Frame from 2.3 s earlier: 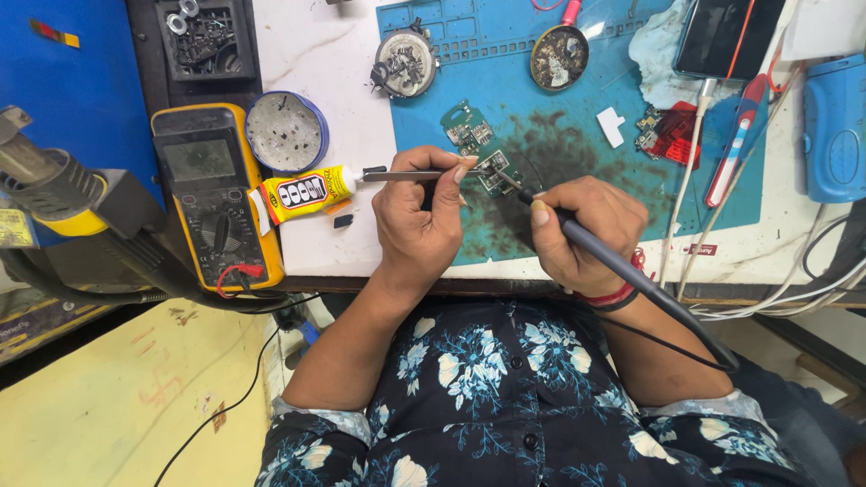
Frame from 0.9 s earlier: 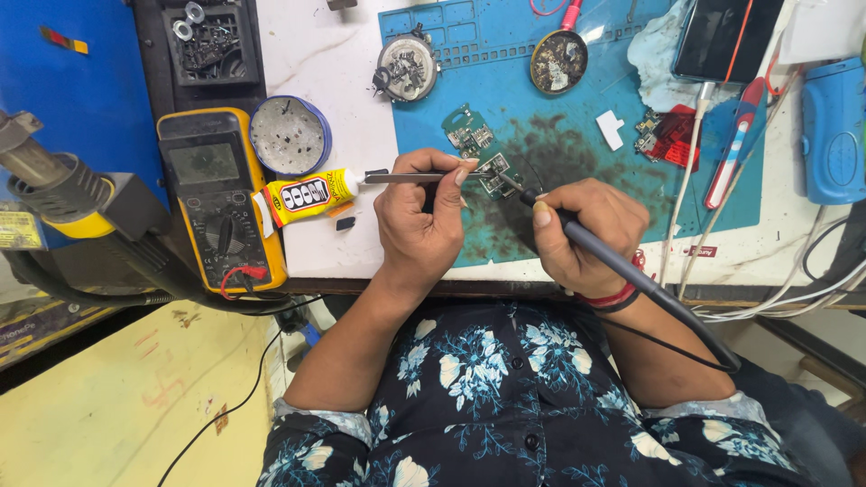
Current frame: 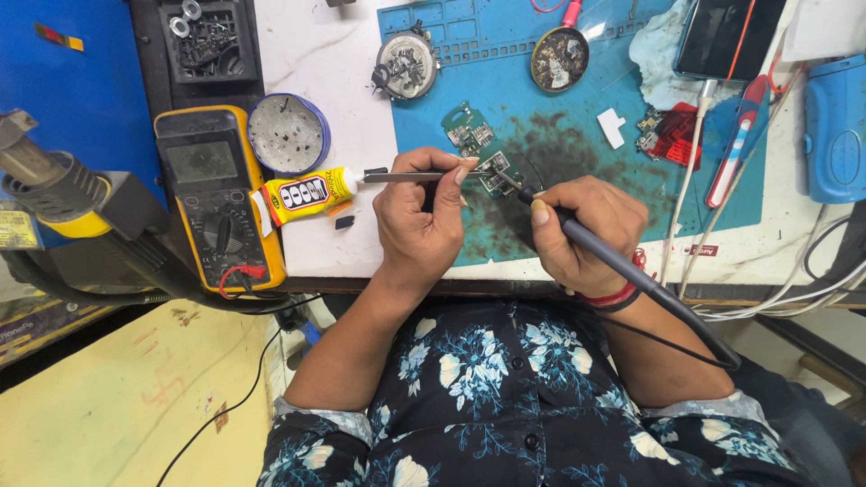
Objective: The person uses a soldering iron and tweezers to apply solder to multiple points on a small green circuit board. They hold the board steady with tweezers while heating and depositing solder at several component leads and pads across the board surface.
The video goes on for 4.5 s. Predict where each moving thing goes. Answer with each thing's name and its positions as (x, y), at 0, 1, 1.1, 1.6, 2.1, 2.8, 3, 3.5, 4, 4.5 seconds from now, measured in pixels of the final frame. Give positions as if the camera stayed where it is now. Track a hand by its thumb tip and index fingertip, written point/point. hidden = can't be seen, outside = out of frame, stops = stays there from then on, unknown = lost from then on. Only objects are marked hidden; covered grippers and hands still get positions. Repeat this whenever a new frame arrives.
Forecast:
grey soldering iron: (585, 237) (587, 238) (587, 238) (583, 239) (582, 238) (546, 242) (555, 236) (538, 216) (533, 220) (547, 211)
metal tweezers: (419, 176) (420, 179) (420, 179) (419, 178) (419, 177) (412, 178) (414, 177) (410, 176) (394, 174) (399, 175)
small green circuit board: (482, 150) (482, 150) (482, 150) (482, 150) (482, 150) (484, 156) (492, 156) (484, 164) (497, 181) (515, 177)
left hand: (460, 168)/(451, 159) (460, 171)/(450, 163) (460, 171)/(450, 163) (461, 170)/(451, 161) (460, 170)/(451, 161) (449, 167)/(437, 161) (452, 166)/(440, 160) (447, 168)/(436, 159) (418, 165)/(403, 154) (433, 166)/(419, 157)

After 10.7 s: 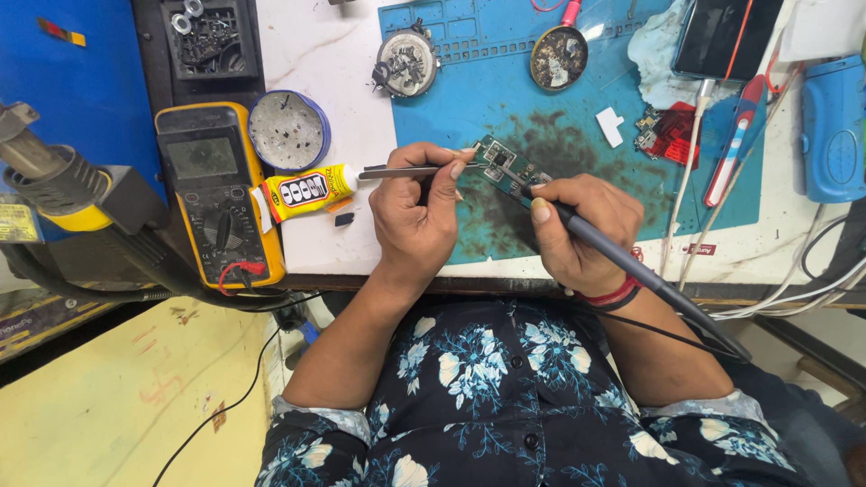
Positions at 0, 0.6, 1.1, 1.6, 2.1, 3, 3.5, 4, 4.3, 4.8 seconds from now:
grey soldering iron: (590, 233) (580, 232) (580, 233) (580, 232) (585, 234) (587, 235) (536, 214) (552, 204) (586, 233) (581, 234)
small green circuit board: (516, 169) (516, 169) (516, 169) (516, 169) (516, 169) (516, 169) (507, 163) (508, 155) stops
right hand: (533, 197)/(539, 192) (526, 197)/(534, 192) (527, 196)/(535, 192) (527, 198)/(535, 193) (531, 200)/(537, 194) (534, 198)/(540, 192) (520, 194)/(513, 159) (521, 196)/(552, 150) (537, 201)/(547, 193) (532, 200)/(541, 197)

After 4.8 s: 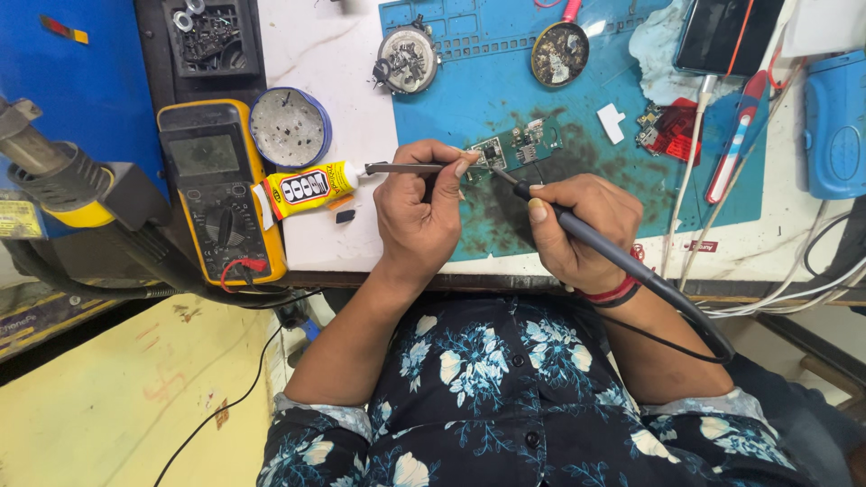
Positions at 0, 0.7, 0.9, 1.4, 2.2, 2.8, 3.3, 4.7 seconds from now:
metal tweezers: (422, 168) (420, 167) (422, 167) (420, 168) (390, 244) (263, 174) (269, 167) (428, 181)
left hand: (460, 161)/(453, 154) (457, 159)/(450, 152) (458, 159)/(451, 152) (457, 160)/(450, 153) (419, 218)/(408, 197) (284, 149)/(275, 141) (293, 139)/(284, 134) (466, 171)/(462, 165)
right hand: (533, 197)/(542, 194) (534, 199)/(544, 196) (534, 199)/(544, 196) (541, 197)/(548, 192) (540, 194)/(551, 170) (535, 194)/(545, 171) (534, 195)/(546, 172) (537, 190)/(546, 186)

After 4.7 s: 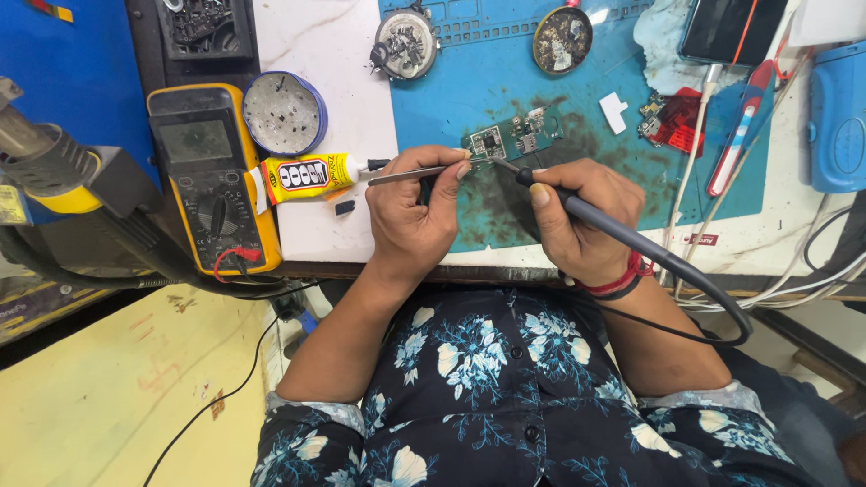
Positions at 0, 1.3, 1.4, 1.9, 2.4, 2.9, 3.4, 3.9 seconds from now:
grey soldering iron: (593, 216) (592, 218) (592, 218) (592, 218) (589, 220) (579, 232) (579, 254) (541, 248)
metal tweezers: (424, 172) (415, 168) (414, 168) (414, 168) (414, 167) (403, 176) (395, 189) (390, 187)
left hand: (463, 162)/(458, 156) (455, 155)/(447, 151) (455, 155)/(447, 151) (454, 155)/(447, 151) (454, 155)/(446, 151) (442, 165)/(435, 160) (428, 178)/(417, 172) (424, 173)/(416, 167)

